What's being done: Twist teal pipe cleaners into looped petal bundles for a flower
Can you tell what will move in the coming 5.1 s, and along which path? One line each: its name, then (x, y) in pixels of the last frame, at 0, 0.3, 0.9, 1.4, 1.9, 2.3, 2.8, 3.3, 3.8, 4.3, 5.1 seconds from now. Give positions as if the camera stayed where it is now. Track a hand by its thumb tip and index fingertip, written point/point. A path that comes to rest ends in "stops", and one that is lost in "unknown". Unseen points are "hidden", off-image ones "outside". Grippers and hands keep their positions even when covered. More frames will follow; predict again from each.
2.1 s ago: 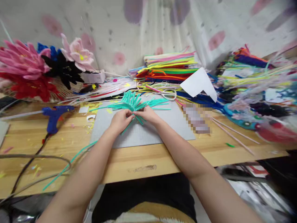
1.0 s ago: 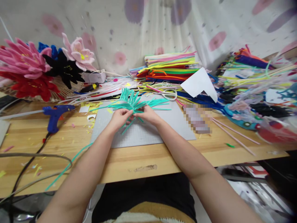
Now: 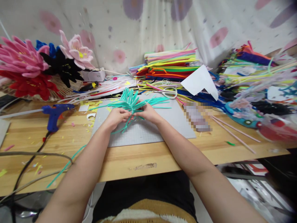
teal pipe cleaner bundle with long stem: (129, 103) (129, 103) (127, 105) (127, 104) (128, 102) (134, 103) (136, 107) (136, 105) (133, 105) (138, 109) (134, 105)
left hand: (134, 114)/(132, 116) (134, 114)/(131, 116) (132, 116)/(132, 116) (133, 116)/(133, 116) (132, 105)/(130, 106) (130, 103)/(130, 108) (131, 106)/(128, 108) (129, 104)/(125, 105) (118, 91)/(118, 92) (133, 109)/(130, 111) (133, 102)/(131, 104)
right hand: (133, 115)/(136, 108) (134, 115)/(136, 108) (134, 116)/(136, 106) (134, 115)/(135, 108) (134, 115)/(133, 106) (134, 116)/(133, 110) (141, 92)/(136, 88) (148, 84)/(154, 77) (142, 101)/(141, 99) (142, 103)/(142, 103) (136, 102)/(138, 102)

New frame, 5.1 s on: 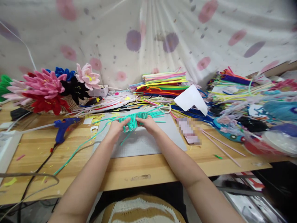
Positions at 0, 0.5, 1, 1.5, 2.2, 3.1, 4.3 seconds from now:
left hand: (132, 118)/(131, 119) (132, 120)/(129, 118) (128, 114)/(125, 115) (130, 117)/(124, 116) (127, 116)/(129, 118) (126, 117)/(128, 118) (131, 120)/(130, 120)
right hand: (135, 119)/(136, 118) (133, 121)/(138, 121) (130, 118)/(131, 116) (131, 120)/(132, 121) (130, 120)/(131, 121) (132, 119)/(132, 119) (129, 122)/(132, 122)

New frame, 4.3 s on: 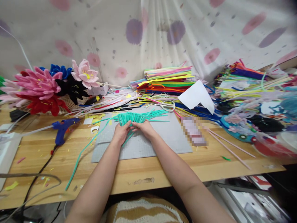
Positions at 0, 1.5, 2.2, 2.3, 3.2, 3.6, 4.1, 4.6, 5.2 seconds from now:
right hand: (130, 123)/(134, 122) (132, 122)/(131, 124) (138, 121)/(141, 125) (138, 122)/(141, 126) (136, 124)/(142, 128) (137, 123)/(142, 127) (137, 123)/(140, 127) stops

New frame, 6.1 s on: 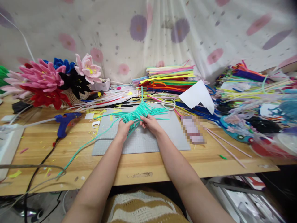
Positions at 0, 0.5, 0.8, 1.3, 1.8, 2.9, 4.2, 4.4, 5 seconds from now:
teal pipe cleaner bundle with long stem: (135, 115) (136, 115) (136, 115) (136, 115) (133, 116) (131, 116) (134, 113) (133, 108) (124, 104)
left hand: (134, 121)/(133, 119) (133, 117)/(133, 118) (136, 118)/(134, 119) (136, 119)/(134, 117) (133, 118)/(131, 117) (134, 119)/(131, 118) (140, 123)/(138, 120) (125, 124)/(125, 122) (119, 103)/(120, 104)
right hand: (139, 117)/(141, 120) (135, 122)/(135, 123) (136, 120)/(135, 122) (136, 122)/(137, 121) (140, 118)/(141, 117) (135, 121)/(139, 119) (137, 109)/(138, 109) (138, 101)/(140, 102) (142, 93)/(143, 93)

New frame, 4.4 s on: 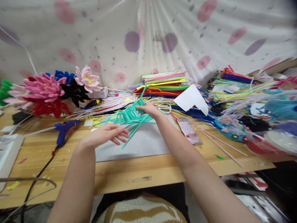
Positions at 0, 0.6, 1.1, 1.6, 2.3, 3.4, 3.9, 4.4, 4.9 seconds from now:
teal pipe cleaner bundle with long stem: (131, 113) (122, 110) (125, 115) (124, 117) (123, 117) (125, 118) stops
left hand: (123, 129)/(123, 128) (117, 110)/(118, 111) (124, 122)/(123, 121) (123, 123)/(124, 122) (126, 127)/(124, 124) (132, 129)/(131, 127) (131, 128)/(132, 125) (129, 124)/(130, 127) (130, 128)/(128, 127)
right hand: (135, 107)/(137, 108) (138, 99)/(140, 99) (136, 131)/(135, 131) (134, 129)/(130, 129) (137, 126)/(136, 125) (132, 125)/(132, 125) (131, 125)/(131, 125) (131, 125)/(130, 127) (130, 126)/(129, 128)

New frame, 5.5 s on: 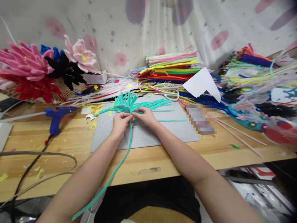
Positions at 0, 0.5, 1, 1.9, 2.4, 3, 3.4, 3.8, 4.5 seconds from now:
left hand: (134, 115)/(131, 115) (131, 116)/(131, 117) (134, 114)/(132, 115) (134, 116)/(135, 118) (138, 114)/(135, 118) (134, 115)/(133, 117) (135, 118)/(135, 118) stops
right hand: (132, 113)/(132, 114) (132, 114)/(132, 114) (134, 114)/(134, 115) (133, 116)/(136, 115) (135, 116)/(137, 111) (134, 115)/(138, 108) (135, 115)/(137, 110) (135, 116)/(137, 111) (133, 113)/(139, 117)

